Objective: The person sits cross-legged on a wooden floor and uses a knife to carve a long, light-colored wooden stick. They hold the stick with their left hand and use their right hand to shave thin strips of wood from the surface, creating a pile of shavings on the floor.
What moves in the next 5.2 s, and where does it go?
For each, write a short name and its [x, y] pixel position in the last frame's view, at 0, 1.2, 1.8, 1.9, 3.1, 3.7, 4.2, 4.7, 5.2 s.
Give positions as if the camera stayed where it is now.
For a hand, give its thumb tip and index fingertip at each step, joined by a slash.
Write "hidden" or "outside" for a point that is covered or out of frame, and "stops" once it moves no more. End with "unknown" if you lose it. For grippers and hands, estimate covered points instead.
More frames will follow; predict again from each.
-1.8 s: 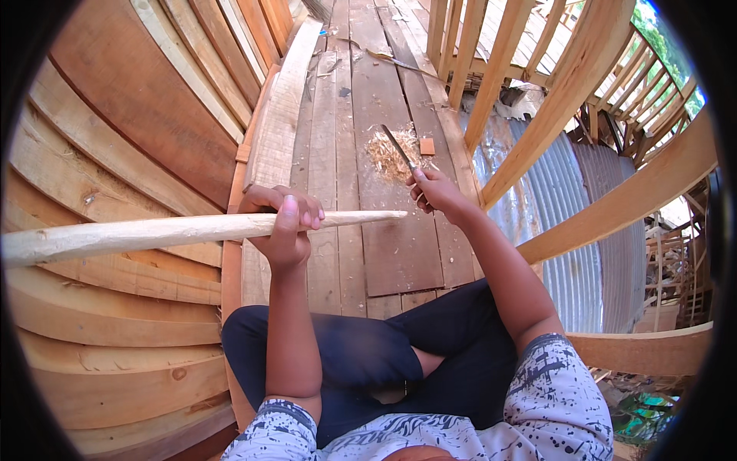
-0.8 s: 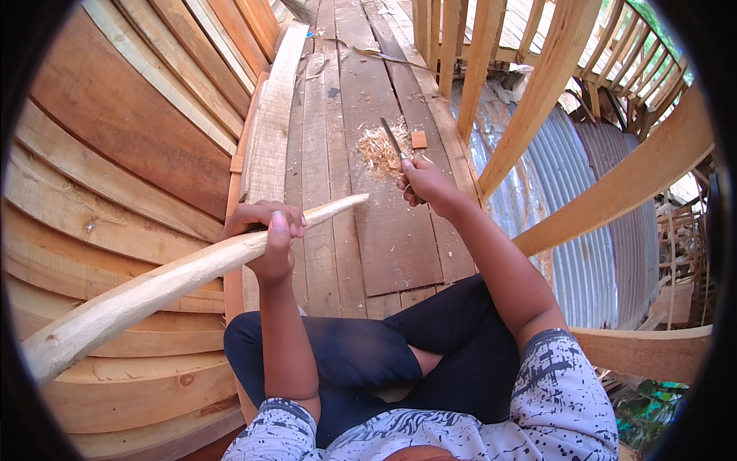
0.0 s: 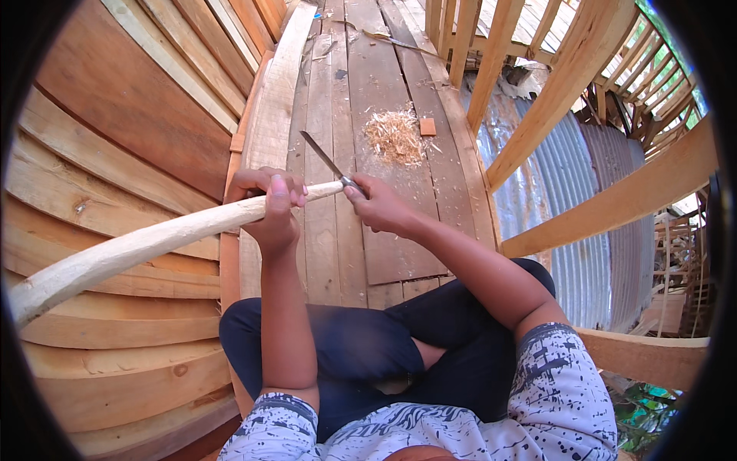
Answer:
long pale wooden stick: [207, 222] [208, 208] [209, 217] [210, 214] [220, 208] [213, 213] [208, 214] [215, 211] [216, 213]
knife: [332, 166] [328, 163] [329, 166] [321, 164] [336, 160] [344, 167] [320, 167] [368, 168] [345, 177]
left hand: [277, 176]/[269, 189] [262, 167]/[255, 181] [262, 174]/[259, 188] [260, 172]/[259, 187] [256, 164]/[257, 183] [254, 166]/[256, 183] [245, 166]/[248, 183] [256, 166]/[252, 181] [257, 169]/[257, 182]
right hand: [349, 190]/[352, 196] [351, 184]/[355, 199] [350, 181]/[357, 205] [345, 182]/[353, 203] [354, 175]/[357, 191] [357, 181]/[367, 198] [351, 182]/[357, 196] [372, 181]/[381, 192] [354, 185]/[368, 202]

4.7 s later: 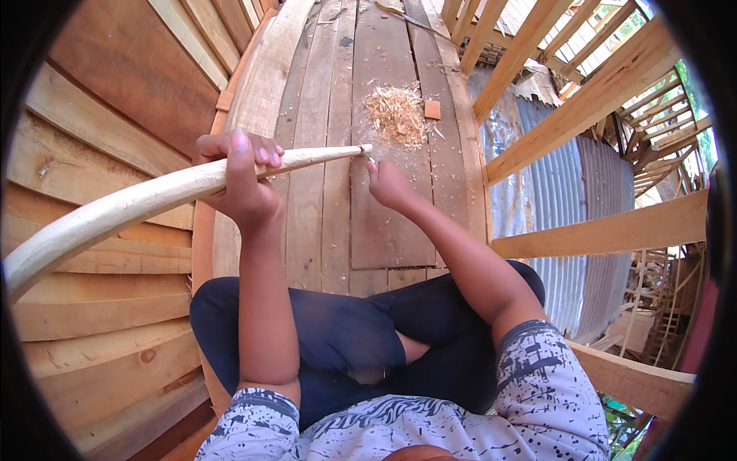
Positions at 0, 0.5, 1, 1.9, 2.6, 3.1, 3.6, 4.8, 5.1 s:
long pale wooden stick: [187, 184] [188, 188] [172, 155] [172, 174] [174, 166] [165, 175] [174, 168] [176, 176] [172, 175]
knife: [360, 145] [335, 152] [324, 158] [324, 155] [350, 152] [306, 148] [356, 160] [320, 154] [326, 155]
left hand: [242, 131]/[235, 148] [243, 135]/[243, 151] [214, 136]/[211, 123] [202, 138]/[210, 151] [211, 147]/[227, 156] [204, 150]/[220, 160] [213, 148]/[228, 159] [209, 159]/[225, 167] [209, 153]/[225, 162]
right hand: [363, 160]/[370, 172] [344, 162]/[356, 181] [338, 171]/[351, 196] [342, 166]/[350, 188] [362, 168]/[368, 182] [341, 167]/[351, 182] [364, 169]/[374, 179] [339, 170]/[350, 185] [344, 168]/[357, 186]

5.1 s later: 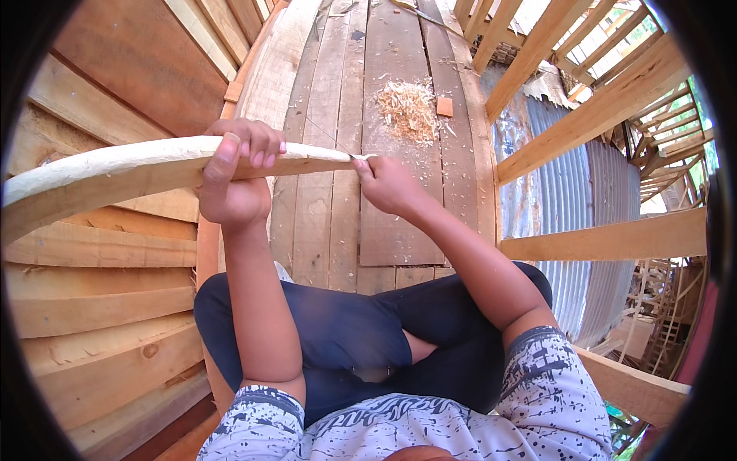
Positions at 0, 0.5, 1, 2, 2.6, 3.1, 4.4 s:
long pale wooden stick: [184, 163] [197, 156] [190, 166] [188, 161] [195, 150] [198, 145] [203, 157]
knife: [343, 148] [372, 147] [347, 153] [344, 149] [350, 148] [373, 137] [380, 156]
left hand: [225, 141]/[241, 150] [231, 145]/[246, 154] [225, 152]/[240, 160] [222, 145]/[237, 154] [211, 120]/[228, 134] [218, 115]/[235, 131] [229, 161]/[245, 161]
right hand: [361, 161]/[373, 180] [378, 160]/[388, 178] [361, 164]/[370, 180] [365, 161]/[373, 178] [356, 161]/[361, 176] [373, 157]/[376, 172] [381, 167]/[395, 180]

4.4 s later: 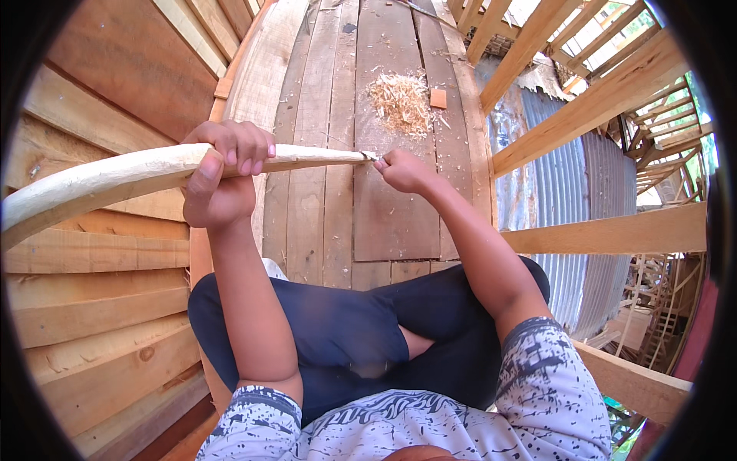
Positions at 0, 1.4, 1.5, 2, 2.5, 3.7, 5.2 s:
long pale wooden stick: [179, 166] [178, 172] [183, 170] [173, 192] [183, 182] [185, 180] [176, 178]
knife: [363, 152] [325, 149] [360, 152] [325, 157] [361, 152] [358, 154] [425, 137]
left hand: [203, 168]/[221, 168] [202, 169]/[218, 156] [201, 164]/[215, 134] [210, 160]/[207, 151] [217, 142]/[213, 153] [224, 138]/[210, 152] [211, 127]/[210, 149]
right hand: [365, 163]/[379, 175] [362, 151]/[373, 169] [376, 150]/[385, 167] [367, 160]/[374, 175] [373, 157]/[377, 175] [370, 154]/[377, 181] [446, 149]/[455, 157]

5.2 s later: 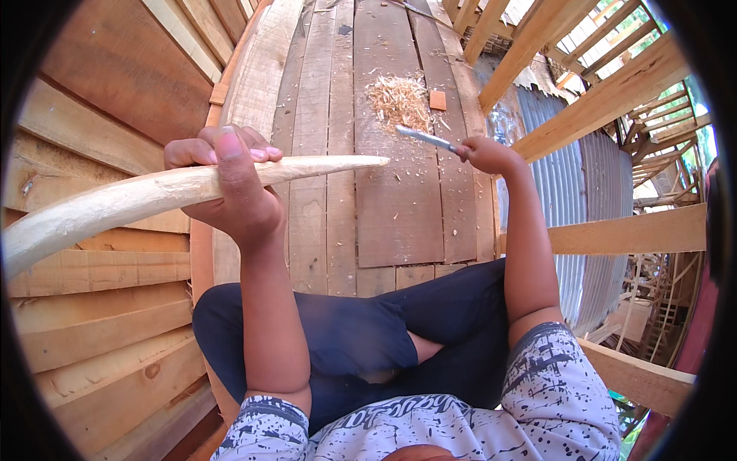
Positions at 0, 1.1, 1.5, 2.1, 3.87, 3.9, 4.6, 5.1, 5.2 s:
long pale wooden stick: [190, 186] [215, 274] [207, 306] [219, 259] [214, 258] [212, 259] [205, 257] [202, 265] [201, 271]
knife: [435, 141] [414, 162] [413, 143] [421, 153] [438, 163] [444, 175] [433, 186] [419, 171] [416, 153]
left hand: [229, 131]/[226, 154] [228, 364]/[234, 261] [251, 374]/[259, 331] [255, 330]/[288, 293] [257, 328]/[280, 274] [256, 328]/[279, 274] [247, 328]/[275, 274] [245, 340]/[266, 299] [239, 345]/[270, 304]
right hand: [456, 153]/[465, 161] [437, 167]/[437, 159] [434, 161]/[437, 153] [446, 163]/[446, 154] [464, 174]/[459, 161] [463, 178]/[457, 165] [446, 183]/[440, 171] [443, 175]/[438, 163] [440, 170]/[436, 158]

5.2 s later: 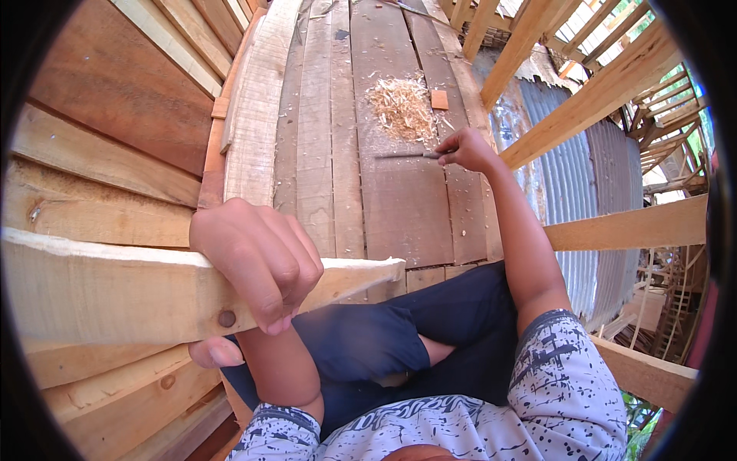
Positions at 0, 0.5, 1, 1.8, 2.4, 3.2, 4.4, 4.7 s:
long pale wooden stick: [198, 297] [205, 299] [205, 294] [200, 295] [199, 293] [201, 293] [204, 258] [200, 279]
knife: [417, 154] [408, 183] [411, 146] [403, 166] [409, 148] [384, 149] [396, 164] [396, 146]
left hand: [239, 364]/[266, 324] [242, 362]/[274, 321] [243, 358]/[274, 315] [243, 357]/[265, 310] [240, 357]/[267, 305] [241, 353]/[259, 297] [179, 261]/[195, 211] [180, 304]/[196, 234]
right hand: [443, 171]/[438, 158] [432, 175]/[427, 164] [430, 160]/[430, 148] [431, 163]/[429, 151] [435, 156]/[436, 144] [411, 159]/[413, 152] [423, 170]/[421, 159] [413, 169]/[413, 157]

